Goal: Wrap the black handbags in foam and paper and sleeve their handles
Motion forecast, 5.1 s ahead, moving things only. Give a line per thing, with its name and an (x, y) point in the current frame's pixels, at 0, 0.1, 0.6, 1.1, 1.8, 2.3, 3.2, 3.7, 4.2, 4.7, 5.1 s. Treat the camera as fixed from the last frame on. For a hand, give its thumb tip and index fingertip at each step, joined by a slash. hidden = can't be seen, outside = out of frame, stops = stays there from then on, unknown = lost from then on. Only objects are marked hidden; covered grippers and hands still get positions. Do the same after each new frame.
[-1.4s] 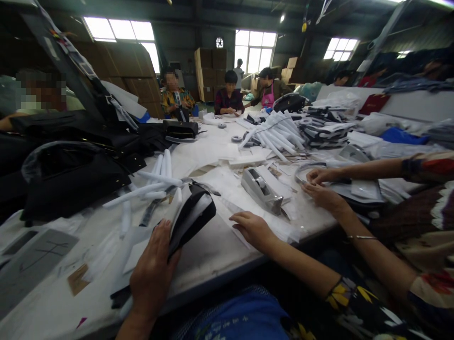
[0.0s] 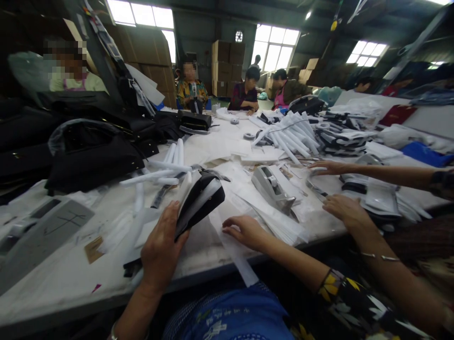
black handbag with foam and paper padding: (186, 210) (187, 210) (190, 224) (189, 231) (189, 231) (186, 235) (188, 235) (190, 234) (189, 236) (190, 236) (193, 234)
translucent wrapping strip: (234, 250) (232, 257) (222, 261) (222, 246) (222, 232) (225, 236) (230, 245) (228, 244) (229, 246) (228, 244) (227, 248)
left hand: (185, 226)/(177, 203) (186, 227)/(179, 204) (201, 241)/(215, 226) (200, 254)/(216, 236) (198, 251)/(215, 234) (198, 250)/(211, 233) (215, 250)/(223, 233) (217, 251)/(224, 234) (215, 251)/(223, 235) (218, 245)/(223, 231) (217, 245)/(223, 231)
right hand: (224, 226)/(222, 224) (221, 230)/(217, 223) (220, 232)/(216, 232) unknown

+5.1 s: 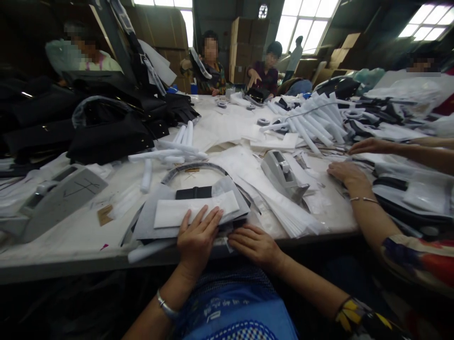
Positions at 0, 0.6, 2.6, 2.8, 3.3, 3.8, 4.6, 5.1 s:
translucent wrapping strip: (226, 227) (227, 242) (228, 203) (227, 203) (228, 202) (227, 202) (221, 200) (221, 200)
piece of clear tape: hidden hidden hidden hidden (307, 202) (296, 211) (219, 192) (220, 200)
left hand: (217, 223)/(223, 211) (218, 221)/(224, 210) (213, 226)/(225, 213) (213, 226)/(224, 212) (214, 226)/(224, 212) (213, 225)/(224, 213) (209, 223)/(222, 214) (207, 226)/(222, 214)
right hand: (238, 248)/(229, 243) (234, 262)/(226, 263) (289, 164)/(292, 171) (306, 162)/(302, 170) (307, 199)/(307, 204) (308, 214)/(297, 216) (226, 175)/(234, 190) (277, 193)/(271, 198)

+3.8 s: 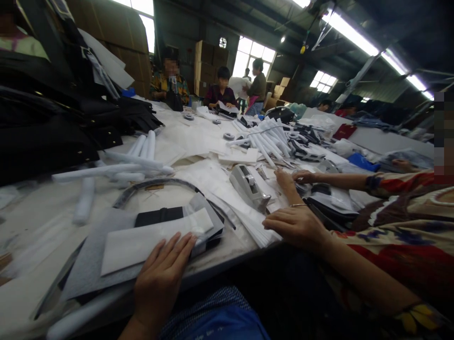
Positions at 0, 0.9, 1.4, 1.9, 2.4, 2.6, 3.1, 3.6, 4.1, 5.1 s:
black handbag with foam and paper padding: (150, 241) (149, 240) (148, 239) (149, 240) (146, 243) (146, 242) (151, 241) (156, 238) (159, 236) (150, 232)
translucent wrapping strip: (199, 223) (192, 222) (192, 222) (193, 222) (188, 216) (193, 235) (197, 228) (198, 222) (198, 234) (187, 215)
piece of clear tape: (264, 223) (190, 217) (192, 225) (193, 230) (193, 234) (192, 236) (199, 237) (200, 238) hidden hidden
left hand: (183, 254)/(196, 237) (179, 253)/(193, 238) (177, 258)/(193, 238) (178, 254)/(194, 238) (180, 251)/(193, 237) (181, 250)/(193, 236) (179, 255)/(194, 239) (182, 256)/(195, 240) (157, 261)/(178, 239) (131, 272)/(142, 248)
right hand: (273, 225)/(265, 228) (198, 199)/(207, 214) (248, 211)/(242, 215) (221, 255)/(221, 250) (199, 239)/(202, 234) (198, 239)/(198, 232) (195, 238)/(196, 220) (187, 206)/(182, 193) (189, 226)/(177, 203) (162, 288)/(174, 270)

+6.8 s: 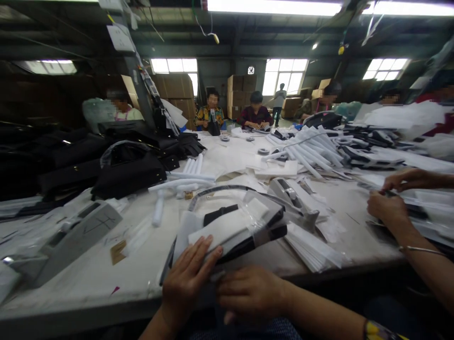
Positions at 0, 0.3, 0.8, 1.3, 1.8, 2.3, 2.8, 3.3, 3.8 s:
black handbag with foam and paper padding: (226, 231) (225, 246) (215, 246) (221, 244) (226, 236) (224, 241) (224, 240) (224, 243) (222, 246)
translucent wrapping strip: (257, 225) (255, 228) (252, 233) (249, 238) (252, 226) (251, 231) (251, 230) (251, 223) hidden
translucent wrapping strip: (221, 312) (214, 229) (201, 213) (192, 201) (181, 243) (198, 256) (206, 275) (205, 275) (208, 272)
left hand: (207, 262)/(221, 248) (215, 272)/(232, 262) (213, 280)/(229, 266) (212, 277)/(229, 263) (212, 277)/(226, 262) (209, 279)/(215, 274) (202, 277)/(204, 266) (202, 281)/(212, 266) (202, 280)/(214, 264)
right hand: (228, 336)/(216, 323) (222, 224)/(216, 224) unknown

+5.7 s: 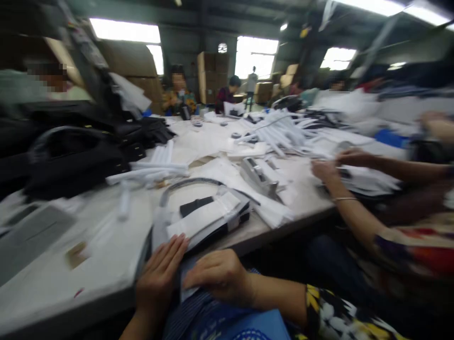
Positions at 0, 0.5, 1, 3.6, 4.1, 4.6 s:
black handbag with foam and paper padding: (202, 218) (206, 224) (209, 229) hidden hidden (199, 228)
translucent wrapping strip: (230, 208) (236, 212) (243, 216) hidden hidden (228, 212)
translucent wrapping strip: (184, 274) (182, 267) (179, 260) hidden hidden (176, 239)

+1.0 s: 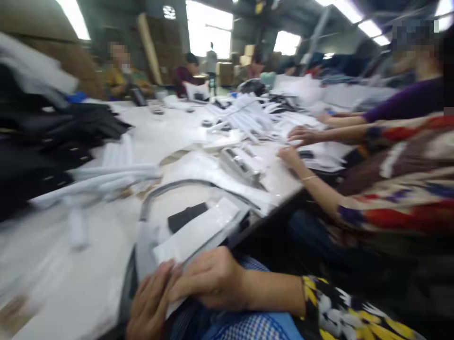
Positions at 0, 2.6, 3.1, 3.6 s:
black handbag with foam and paper padding: (197, 234) hidden hidden (186, 236)
translucent wrapping strip: (231, 212) hidden hidden (216, 212)
translucent wrapping strip: (170, 283) hidden hidden (160, 256)
right hand: (191, 273)/(183, 277) (249, 153)/(248, 161) (256, 180)/(258, 184) (248, 197)/(242, 201)

